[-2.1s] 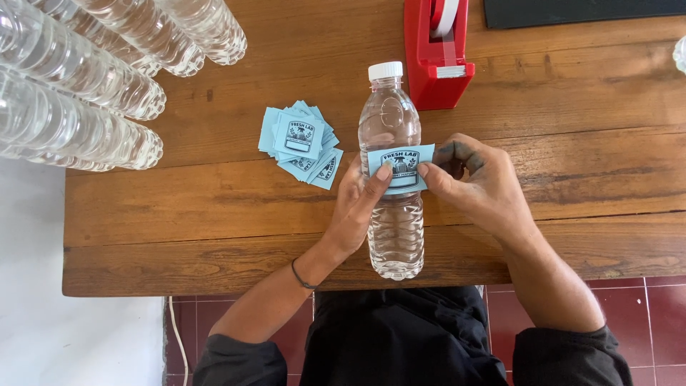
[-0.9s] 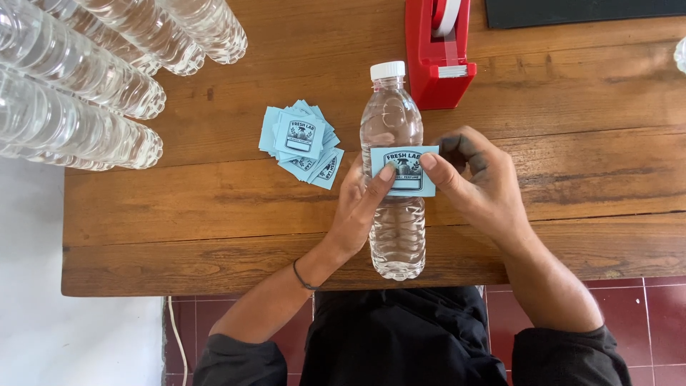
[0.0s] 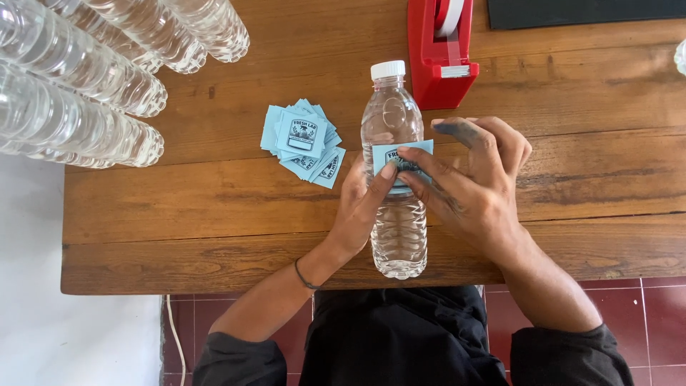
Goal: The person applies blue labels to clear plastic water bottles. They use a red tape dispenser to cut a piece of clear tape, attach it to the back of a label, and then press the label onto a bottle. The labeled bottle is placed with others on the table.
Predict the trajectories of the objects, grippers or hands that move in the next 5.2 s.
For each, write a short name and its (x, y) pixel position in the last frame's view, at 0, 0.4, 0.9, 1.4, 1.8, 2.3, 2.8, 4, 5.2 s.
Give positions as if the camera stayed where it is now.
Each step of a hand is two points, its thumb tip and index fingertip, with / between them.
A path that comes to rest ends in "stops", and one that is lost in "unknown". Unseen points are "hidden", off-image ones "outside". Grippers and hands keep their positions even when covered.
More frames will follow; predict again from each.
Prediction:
blue Fresh Lab label: (402, 168) (401, 168) (400, 169) (400, 169) (400, 171) (399, 174) (395, 184) (393, 190) (404, 177)
left hand: (391, 167)/(395, 136) (392, 168)/(396, 136) (397, 171)/(396, 136) (398, 174)/(397, 136) (395, 175)/(397, 137) (394, 178)/(399, 138) (391, 189)/(400, 143) (383, 192)/(404, 155) (383, 178)/(394, 138)
right hand: (399, 169)/(403, 149) (430, 168)/(448, 123) (407, 171)/(426, 129) (408, 170)/(425, 129) (413, 168)/(423, 131) (419, 164)/(420, 132) (418, 177)/(422, 135) (426, 173)/(419, 138) (421, 173)/(409, 140)

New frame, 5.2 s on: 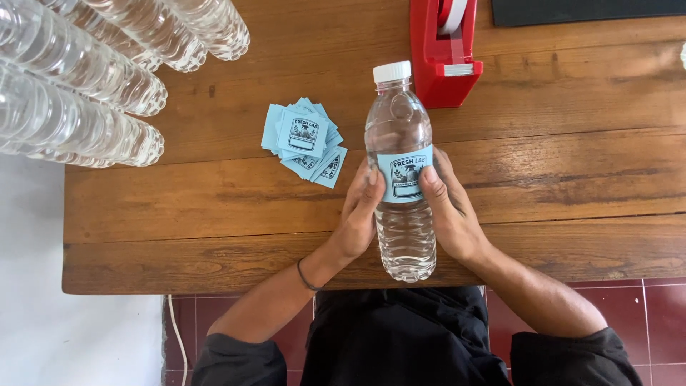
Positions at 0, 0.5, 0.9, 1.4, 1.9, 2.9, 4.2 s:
blue Fresh Lab label: (406, 176) (400, 176) (400, 179) (399, 182) (394, 184) (399, 185) (401, 182)
left hand: (386, 178)/(396, 137) (389, 186)/(401, 141) (388, 172)/(404, 137) (395, 181)/(413, 156) (389, 186)/(406, 152) (396, 187)/(403, 144) (398, 185)/(401, 138)
right hand: (423, 172)/(412, 139) (433, 171)/(410, 139) (426, 168)/(413, 134) (405, 184)/(411, 135) (414, 182)/(403, 142) (425, 178)/(403, 147) (423, 181)/(404, 151)

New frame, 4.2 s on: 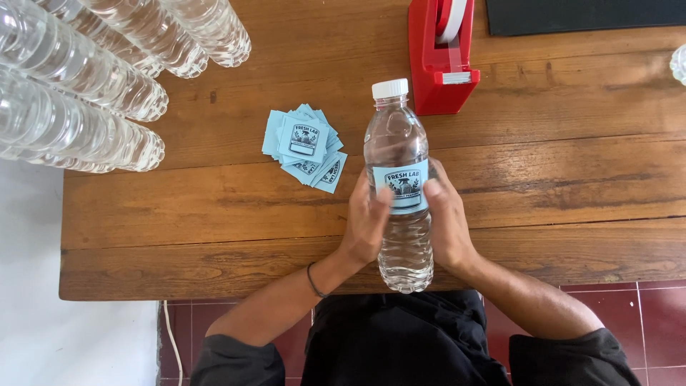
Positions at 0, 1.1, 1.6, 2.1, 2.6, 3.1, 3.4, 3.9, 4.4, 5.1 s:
left hand: (400, 190)/(402, 144) (391, 180)/(402, 138) (404, 188)/(405, 156) (384, 180)/(393, 143) (404, 191)/(402, 149) (415, 225)/(403, 162) (401, 189)/(399, 146) (408, 195)/(406, 159) (407, 192)/(399, 146) (405, 188)/(403, 148)

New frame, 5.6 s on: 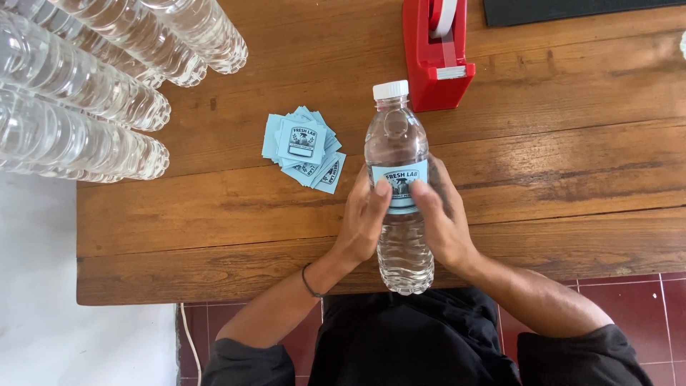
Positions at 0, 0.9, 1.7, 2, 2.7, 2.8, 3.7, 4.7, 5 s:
left hand: (392, 179)/(396, 140) (397, 186)/(396, 144) (400, 192)/(396, 148) (399, 194)/(398, 150) (405, 200)/(401, 154) (401, 198)/(401, 153) (409, 205)/(401, 152) (394, 193)/(401, 152) (397, 184)/(400, 146)
right hand: (417, 182)/(402, 150) (420, 186)/(405, 156) (424, 197)/(407, 159) (425, 191)/(408, 158) (427, 194)/(410, 159) (432, 196)/(413, 163) (425, 191)/(413, 153) (434, 185)/(407, 156) (421, 184)/(406, 155)

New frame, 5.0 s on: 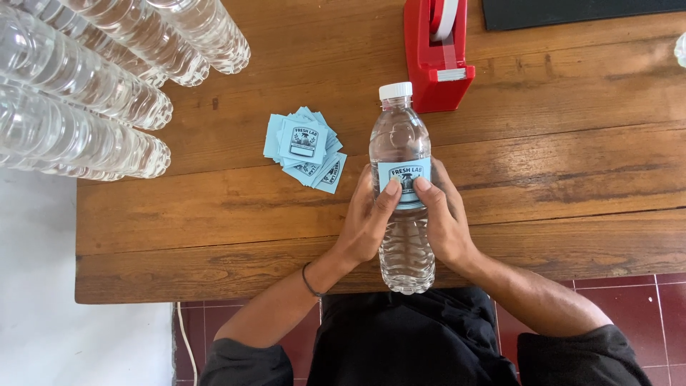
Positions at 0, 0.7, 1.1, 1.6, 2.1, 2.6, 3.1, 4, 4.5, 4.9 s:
left hand: (398, 182)/(401, 146) (386, 179)/(400, 163) (392, 182)/(399, 151) (396, 188)/(403, 153) (393, 186)/(398, 151) (396, 189)/(401, 153) (391, 182)/(399, 149) stops
right hand: (421, 183)/(406, 155) (421, 183)/(404, 158) (427, 181)/(407, 154) (426, 191)/(410, 160) (431, 196)/(412, 161) (427, 195)/(409, 160) (427, 190)/(409, 158) (427, 190)/(410, 158) (426, 190)/(408, 160) (421, 188)/(406, 158)

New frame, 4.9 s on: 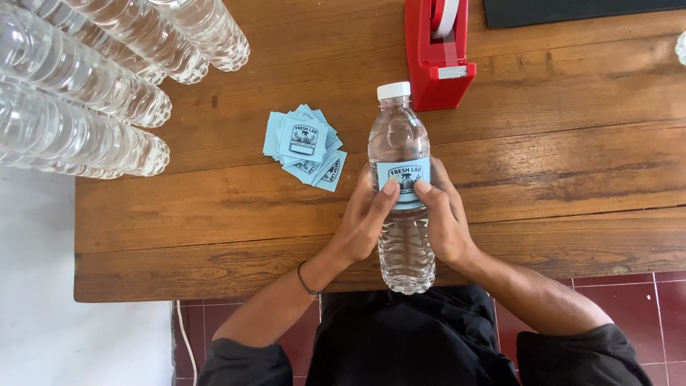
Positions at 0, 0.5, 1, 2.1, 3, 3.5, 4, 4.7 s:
clear plastic water bottle with white cap: (402, 189) (402, 190) (401, 190) (389, 192) (491, 164) (597, 145) (678, 128) outside
blue Fresh Lab label: (404, 184) (404, 185) (403, 186) (392, 202) (482, 189) (572, 168) (646, 148) (685, 130)
left hand: (403, 184)/(401, 145) (400, 188)/(402, 149) (403, 190)/(401, 148) (383, 220)/(375, 138) (400, 196)/(394, 145) (432, 227)/(443, 206) (431, 234)/(442, 215) (433, 237)/(443, 219)
right hand: (421, 187)/(406, 157) (417, 191)/(406, 157) (417, 191)/(405, 159) (388, 267)/(388, 202) (457, 223)/(490, 166) (530, 191)/(588, 140) (589, 169)/(658, 128) (616, 153)/outside

